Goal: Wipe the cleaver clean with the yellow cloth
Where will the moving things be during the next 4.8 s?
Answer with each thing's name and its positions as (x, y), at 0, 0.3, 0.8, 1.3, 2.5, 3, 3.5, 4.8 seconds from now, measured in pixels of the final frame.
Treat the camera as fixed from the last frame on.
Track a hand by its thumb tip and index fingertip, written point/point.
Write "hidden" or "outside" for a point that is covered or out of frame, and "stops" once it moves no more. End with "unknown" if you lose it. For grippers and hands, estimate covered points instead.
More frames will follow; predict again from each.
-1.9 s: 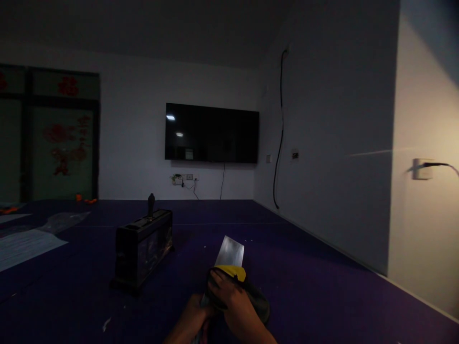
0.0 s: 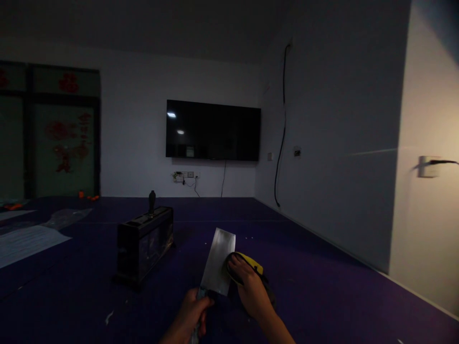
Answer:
right hand: (244, 287)/(226, 263) (240, 293)/(220, 274) (242, 291)/(225, 266) (243, 281)/(230, 259) (243, 283)/(230, 262) (245, 281)/(231, 260) (243, 284)/(229, 265) (245, 281)/(232, 260)

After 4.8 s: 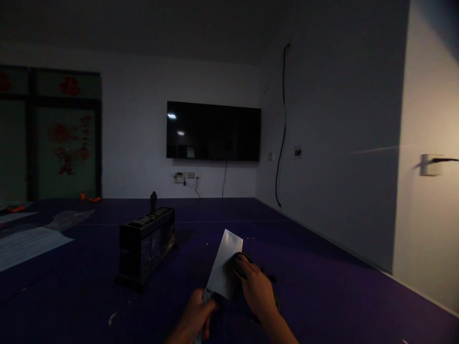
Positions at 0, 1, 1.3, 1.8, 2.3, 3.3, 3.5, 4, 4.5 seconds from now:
yellow and grey cloth: (251, 271) (250, 278) (252, 275) (250, 278) (251, 272) (250, 274) (244, 284) (252, 273) (255, 270)
right hand: (248, 282)/(235, 261) (244, 289)/(229, 267) (245, 284)/(232, 263) (244, 290)/(229, 267) (249, 282)/(235, 261) (247, 283)/(233, 264) (242, 291)/(225, 272) (251, 280)/(239, 257) (251, 277)/(241, 252)

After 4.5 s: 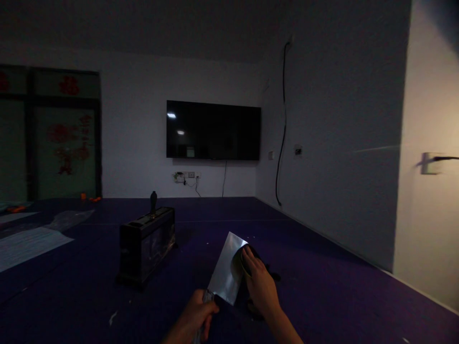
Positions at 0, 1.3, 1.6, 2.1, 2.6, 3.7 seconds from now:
steel cleaver: (226, 275) (216, 267) (219, 266) (227, 279) (234, 288) (179, 243)
yellow and grey cloth: (255, 269) (239, 283) (238, 284) (245, 270) (259, 261) (246, 281)
left hand: (212, 305)/(213, 302) (211, 287)/(210, 305) (218, 292)/(212, 313) (218, 310)/(220, 308) (222, 318)/(219, 309) (187, 265)/(182, 284)
right hand: (251, 276)/(241, 251) (227, 314)/(206, 294) (225, 311)/(204, 285) (240, 291)/(221, 261) (253, 274)/(240, 247) (253, 265)/(246, 265)

